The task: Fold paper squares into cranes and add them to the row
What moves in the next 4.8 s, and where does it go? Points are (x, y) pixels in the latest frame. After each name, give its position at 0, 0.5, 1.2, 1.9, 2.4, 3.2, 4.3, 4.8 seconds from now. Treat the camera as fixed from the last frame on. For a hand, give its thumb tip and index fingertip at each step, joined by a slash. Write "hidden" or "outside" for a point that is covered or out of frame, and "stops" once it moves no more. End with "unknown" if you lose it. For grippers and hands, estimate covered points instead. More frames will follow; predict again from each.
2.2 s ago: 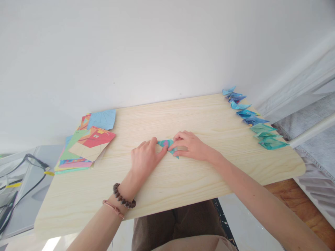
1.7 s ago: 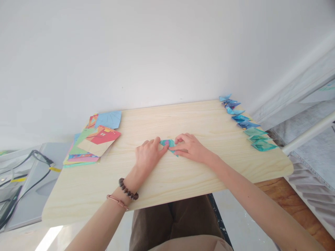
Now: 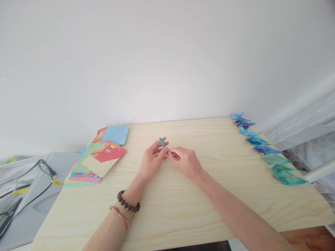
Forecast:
teal patterned origami paper: (163, 144) (168, 149) (166, 152) (168, 154) (166, 155) (169, 153) (165, 153) (166, 154)
left hand: (167, 148)/(166, 139) (167, 151)/(167, 140) (164, 150)/(165, 143) (165, 154)/(168, 146) (166, 155)/(168, 149) (162, 151)/(170, 147) (164, 149)/(169, 145) (164, 149)/(169, 145)
right hand: (171, 153)/(168, 155) (174, 152)/(172, 148) (173, 152)/(166, 147) (173, 156)/(171, 149) (173, 157)/(171, 151) (177, 153)/(170, 147) (174, 155)/(167, 150) (171, 157)/(173, 150)

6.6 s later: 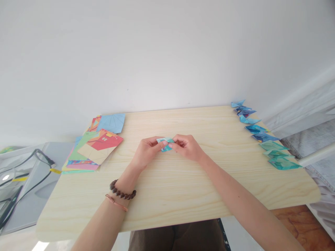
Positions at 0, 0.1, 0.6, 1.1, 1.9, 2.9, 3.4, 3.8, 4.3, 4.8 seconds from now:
left hand: (167, 143)/(169, 141) (166, 144)/(169, 142) (168, 147)/(171, 142) (168, 147)/(168, 147) (171, 151)/(173, 148) (168, 152)/(168, 151) (169, 151)/(169, 148) (167, 145)/(170, 144) (164, 142)/(167, 141) (166, 143)/(167, 139)
right hand: (171, 146)/(174, 148) (171, 147)/(174, 149) (172, 148)/(176, 150) (171, 150)/(176, 151) (173, 143)/(180, 147) (171, 145)/(178, 148) (172, 142)/(178, 145) (173, 147)/(179, 148) (174, 144)/(176, 148) (174, 146)/(173, 144)

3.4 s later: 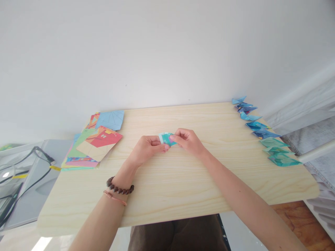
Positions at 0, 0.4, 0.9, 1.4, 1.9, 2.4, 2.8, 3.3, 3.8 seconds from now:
left hand: (168, 148)/(168, 145) (166, 142)/(170, 141) (164, 139)/(167, 138) (165, 140)/(166, 136) (165, 139)/(166, 137) (165, 139)/(166, 138) (164, 140)/(166, 137) (166, 141)/(165, 132) (168, 144)/(168, 144)
right hand: (172, 139)/(177, 142) (172, 144)/(178, 145) (174, 141)/(175, 145) (174, 143)/(173, 141) (173, 142)/(173, 143) (174, 141)/(173, 141) (173, 141)/(171, 138) (173, 139)/(173, 141) (174, 137)/(174, 140)

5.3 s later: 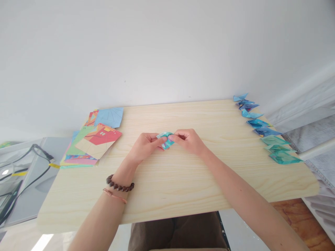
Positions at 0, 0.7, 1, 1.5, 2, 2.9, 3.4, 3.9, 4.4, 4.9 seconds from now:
left hand: (167, 139)/(169, 143) (165, 145)/(163, 139) (164, 150)/(168, 149) (166, 150)/(168, 148) (165, 146)/(167, 146) (162, 145)/(162, 145) (163, 145)/(162, 144) (163, 145)/(161, 145) (163, 143)/(160, 148) (163, 143)/(159, 148)
right hand: (172, 138)/(177, 144) (173, 143)/(179, 145) (173, 142)/(175, 137) (176, 146)/(172, 145) (175, 148)/(170, 144) (174, 140)/(173, 143) (173, 138)/(176, 142) (172, 139)/(178, 142) stops

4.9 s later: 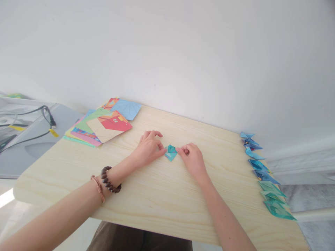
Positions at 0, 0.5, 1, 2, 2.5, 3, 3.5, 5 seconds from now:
teal patterned origami paper: (171, 153) (171, 152) (171, 152) (171, 152) (171, 150) (172, 147) (169, 152) (166, 159)
left hand: (167, 150)/(161, 153) (166, 149)/(164, 148) (166, 149)/(167, 150) (166, 149)/(168, 151) (166, 153)/(167, 149) (166, 146)/(166, 147) (168, 151)/(169, 148) (164, 155)/(164, 156)
right hand: (179, 149)/(182, 155) (174, 151)/(181, 153) (178, 151)/(181, 150) (179, 151)/(180, 148) (180, 155)/(174, 147) (177, 153)/(173, 148) (176, 152)/(174, 156) (174, 159)/(172, 159)

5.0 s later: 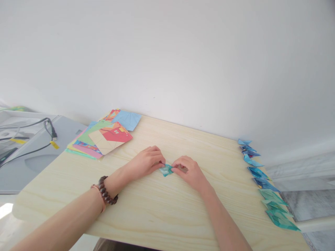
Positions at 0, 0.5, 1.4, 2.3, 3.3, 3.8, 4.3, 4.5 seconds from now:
teal patterned origami paper: (166, 169) (167, 172) (166, 173) (166, 173) (167, 166) (169, 163) (173, 162) (172, 162)
left hand: (164, 165)/(165, 166) (160, 170)/(166, 170) (157, 172)/(165, 171) (155, 171)/(164, 172) (160, 165)/(163, 164) (165, 165)/(166, 163) (170, 169)/(173, 155) (172, 169)/(175, 156)
right hand: (174, 169)/(173, 169) (176, 170)/(169, 170) (179, 173)/(168, 170) (180, 172)/(167, 170) (173, 175)/(171, 168) (176, 168)/(172, 172) (178, 163)/(178, 172) (179, 162)/(179, 170)

